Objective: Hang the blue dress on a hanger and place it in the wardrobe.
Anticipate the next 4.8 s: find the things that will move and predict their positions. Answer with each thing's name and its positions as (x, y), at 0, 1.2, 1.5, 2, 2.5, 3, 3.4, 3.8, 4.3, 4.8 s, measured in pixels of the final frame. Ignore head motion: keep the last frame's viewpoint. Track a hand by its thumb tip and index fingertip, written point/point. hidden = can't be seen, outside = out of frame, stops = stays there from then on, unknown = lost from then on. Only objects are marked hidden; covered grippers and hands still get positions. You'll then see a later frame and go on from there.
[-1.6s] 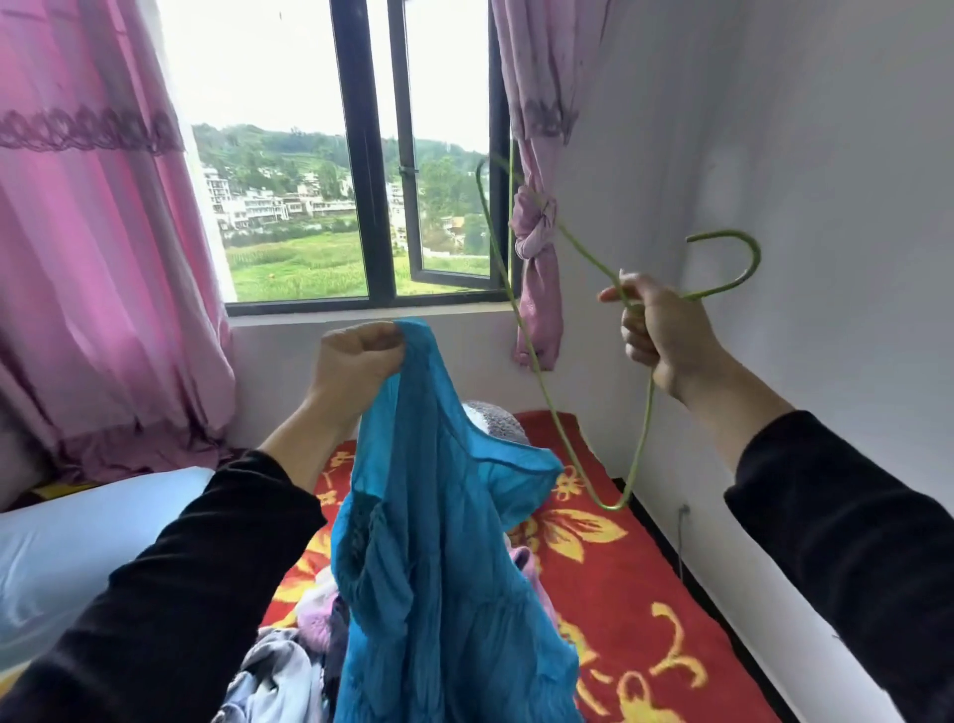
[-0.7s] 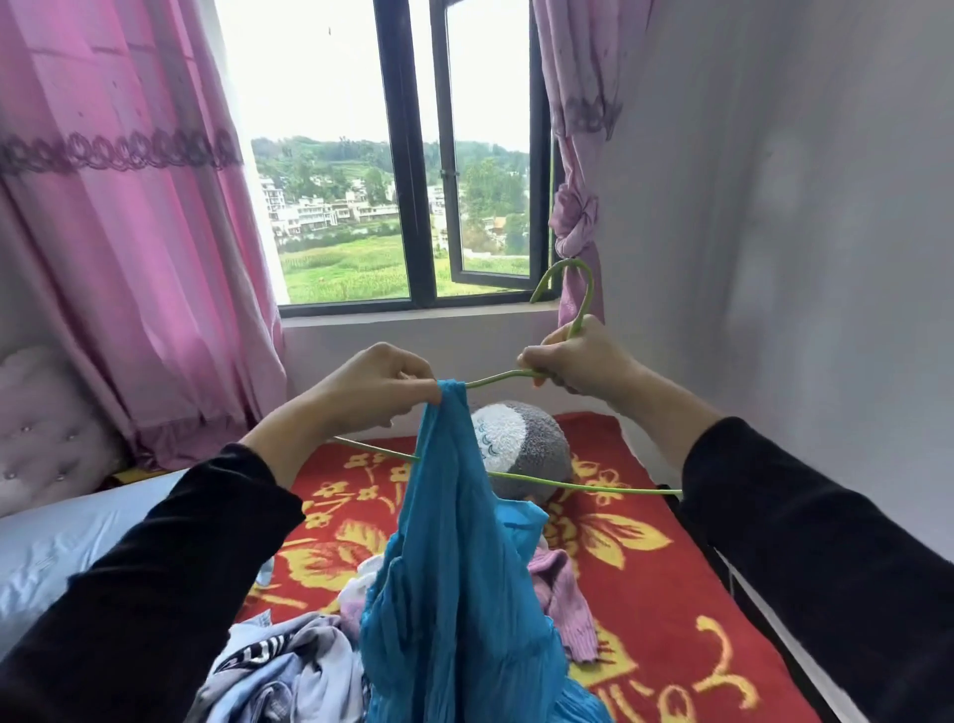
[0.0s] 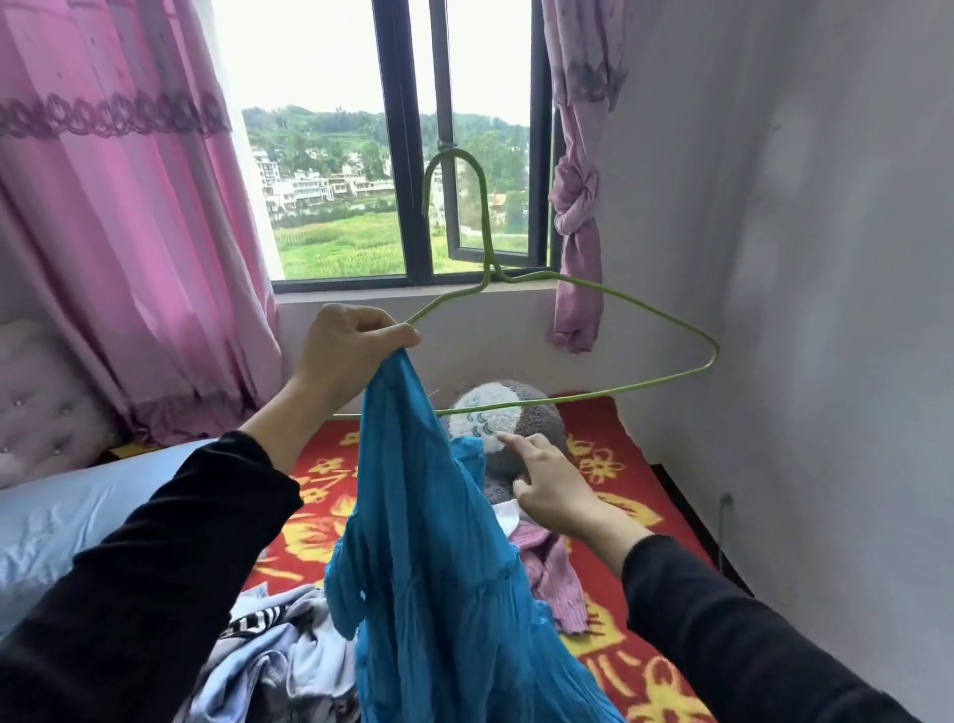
blue dress: (440, 566) (478, 544) (448, 493) (367, 436) outside hidden hidden hidden hidden hidden
green wire hanger: (507, 321) (406, 354) (371, 265) (190, 99) hidden hidden hidden hidden hidden hidden
left hand: (421, 331)/(403, 356) (333, 383)/(329, 396) (298, 312)/(291, 330) (81, 182)/(69, 175) unknown
right hand: (522, 482)/(499, 435) (572, 330)/(558, 332) (534, 226)/(537, 270) (383, 36)/(417, 91) unknown

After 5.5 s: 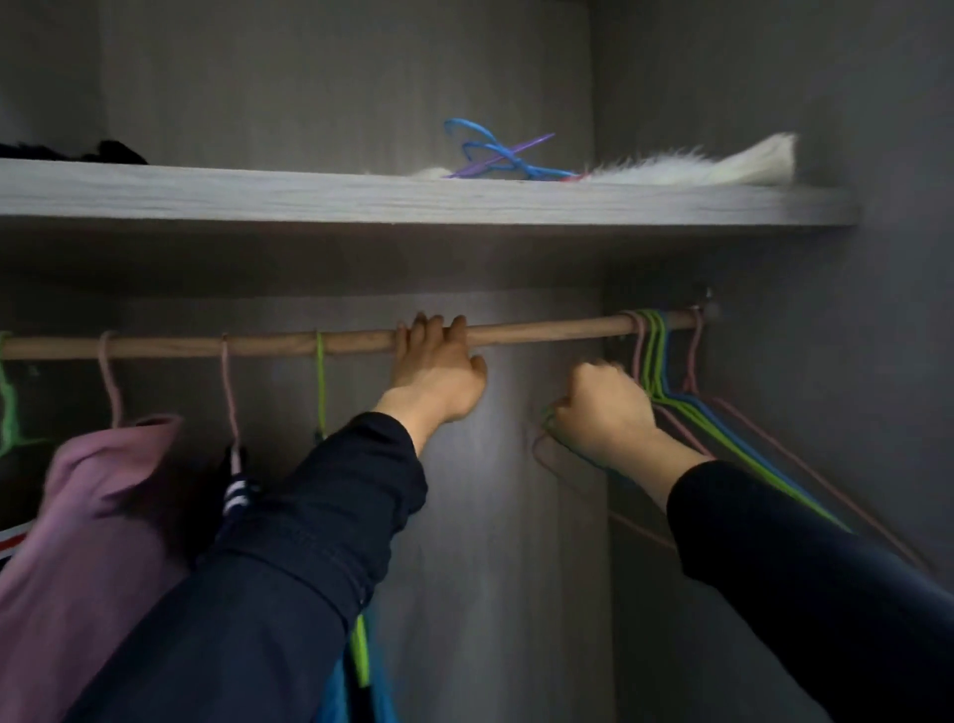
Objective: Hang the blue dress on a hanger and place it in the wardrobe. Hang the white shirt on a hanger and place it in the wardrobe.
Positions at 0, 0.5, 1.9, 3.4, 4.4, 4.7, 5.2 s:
left hand: (476, 351)/(457, 310) (503, 370)/(478, 314) unknown
right hand: (562, 400)/(577, 386) (637, 415)/(637, 389) unknown

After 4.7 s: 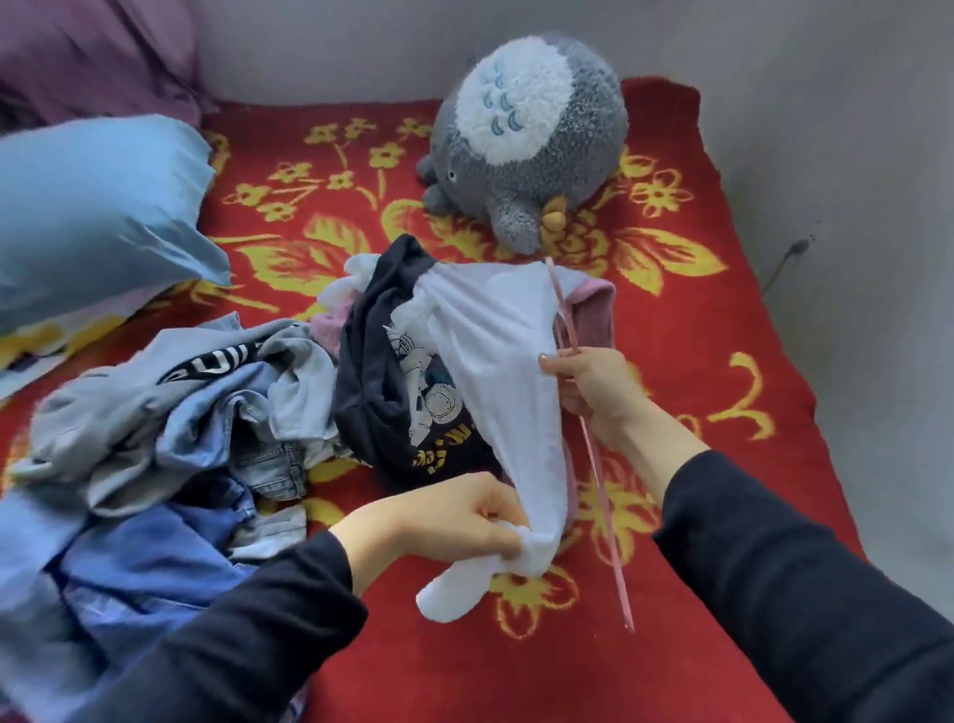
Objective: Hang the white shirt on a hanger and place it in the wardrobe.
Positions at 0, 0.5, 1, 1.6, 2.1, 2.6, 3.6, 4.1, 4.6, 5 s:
pink wire hanger: (589, 440) outside hidden hidden hidden hidden hidden outside (724, 234) (576, 151)
white shirt: (504, 388) (488, 200) (588, 122) (505, 6) (555, 135) (656, 80) (625, 204) (460, 362) (448, 369) (453, 377)
left hand: (515, 550)/(499, 558) (474, 336)/(396, 262) (463, 166)/(451, 206) unknown
right hand: (539, 366)/(553, 367) outside unknown

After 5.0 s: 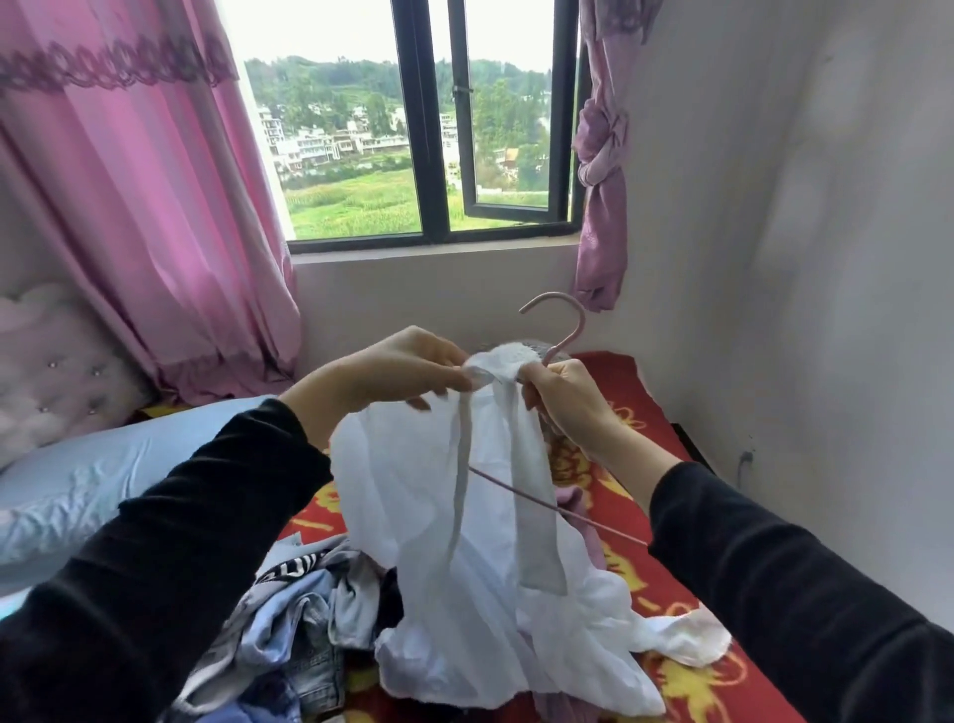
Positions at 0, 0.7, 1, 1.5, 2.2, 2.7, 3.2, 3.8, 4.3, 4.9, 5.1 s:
pink wire hanger: (522, 432) (502, 428) (442, 404) (401, 364) (414, 350) (446, 298) (392, 263) outside hidden hidden hidden
white shirt: (484, 537) (466, 525) (475, 500) (422, 493) (454, 486) (456, 462) (431, 445) outside hidden hidden hidden
left hand: (476, 389)/(477, 380) (437, 356)/(437, 366) (380, 344)/(378, 361) (341, 309)/(333, 339) (363, 324)/(364, 342) (350, 288)/(381, 317) (279, 251)/(272, 306) unknown
right hand: (520, 365)/(531, 402) (488, 460)/(496, 457) (515, 377)/(515, 386) (577, 358)/(588, 367) (495, 320)/(481, 317) (538, 238)/(573, 280) (478, 210)/(497, 246) unknown

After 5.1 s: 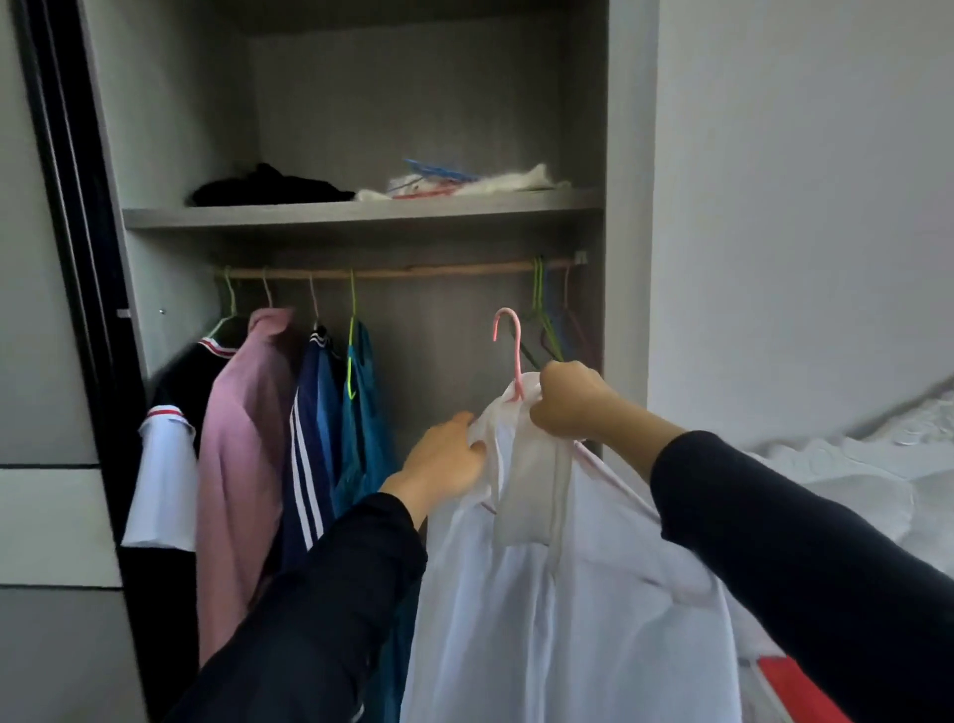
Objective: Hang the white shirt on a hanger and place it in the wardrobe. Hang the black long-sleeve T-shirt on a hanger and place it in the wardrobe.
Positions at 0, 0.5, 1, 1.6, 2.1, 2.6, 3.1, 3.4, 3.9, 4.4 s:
pink wire hanger: (525, 455) (430, 347) (396, 309) (391, 327) (387, 313) (387, 313) (387, 313) (387, 313) hidden hidden
white shirt: (566, 581) (466, 438) (416, 380) (412, 403) (385, 334) (385, 334) (385, 334) (385, 334) (385, 334) hidden
green wire hanger: (540, 321) (540, 321) (540, 321) (540, 321) (540, 321) (534, 327) (502, 329) (495, 338) (594, 448) outside
left hand: (482, 438)/(482, 429) (385, 331)/(381, 315) (369, 280)/(372, 259) (369, 281)/(376, 270) (457, 275)/(457, 255) (460, 280)/(457, 262) (464, 286)/(459, 266) (459, 285)/(455, 263) (530, 332)/(541, 307) outside
right hand: (541, 398)/(550, 410) (434, 320)/(436, 327) (399, 296)/(393, 301) (389, 322)/(397, 335) (494, 314)/(504, 308) (520, 315)/(528, 306) (500, 304)/(500, 306) (487, 315)/(492, 322) (593, 409)/(594, 421) unknown

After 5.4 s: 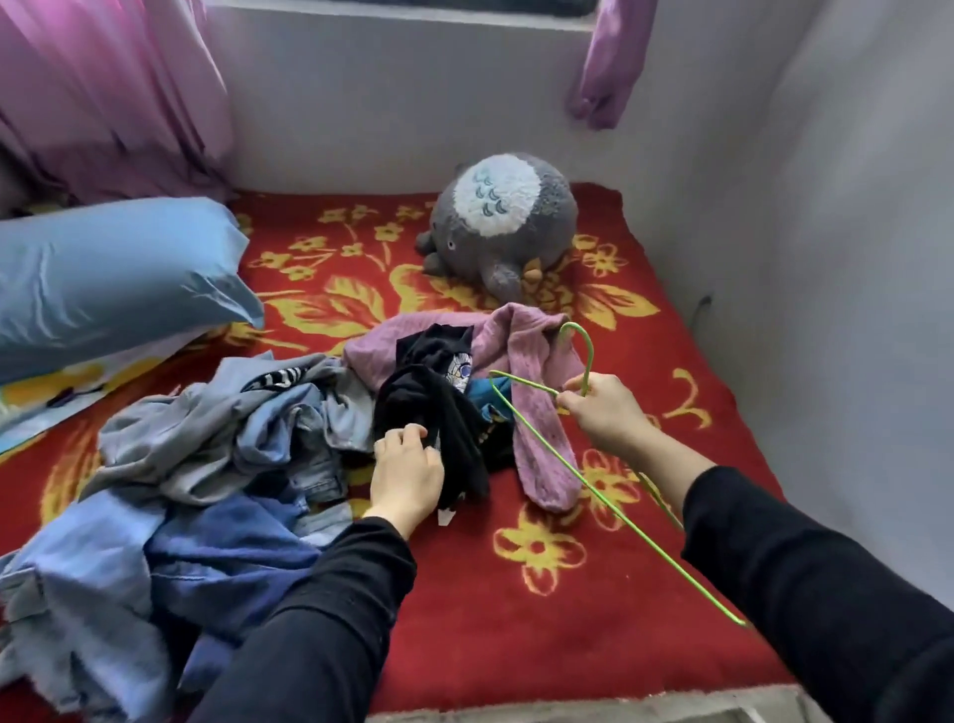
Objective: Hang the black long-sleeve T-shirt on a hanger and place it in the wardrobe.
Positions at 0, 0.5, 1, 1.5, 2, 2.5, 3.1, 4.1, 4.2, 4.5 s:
green wire hanger: (604, 455) (530, 425) (521, 440) (539, 336) (586, 235) (636, 265) (560, 303) (733, 150) (749, 112) (688, 256)
black long-sleeve printed T-shirt: (444, 410) (437, 406) (449, 394) (444, 291) (491, 237) (495, 266) (473, 398) (508, 276) (509, 256) (497, 312)
left hand: (424, 448)/(419, 431) (437, 468)/(407, 440) (424, 407)/(419, 401) (411, 182)/(428, 159) (410, 62)/(390, 21) (431, 88)/(456, 96) (522, 215)/(504, 239) (341, 5)/(356, 8) outside (377, 30)/(393, 35)
right hand: (565, 396)/(566, 410) (521, 407)/(526, 418) (505, 415)/(507, 417) (485, 298)/(478, 289) (548, 110)/(537, 115) (594, 147)/(607, 160) (535, 242)/(547, 235) (754, 59)/(769, 71) (755, 46)/(761, 73) (656, 181)/(672, 196)

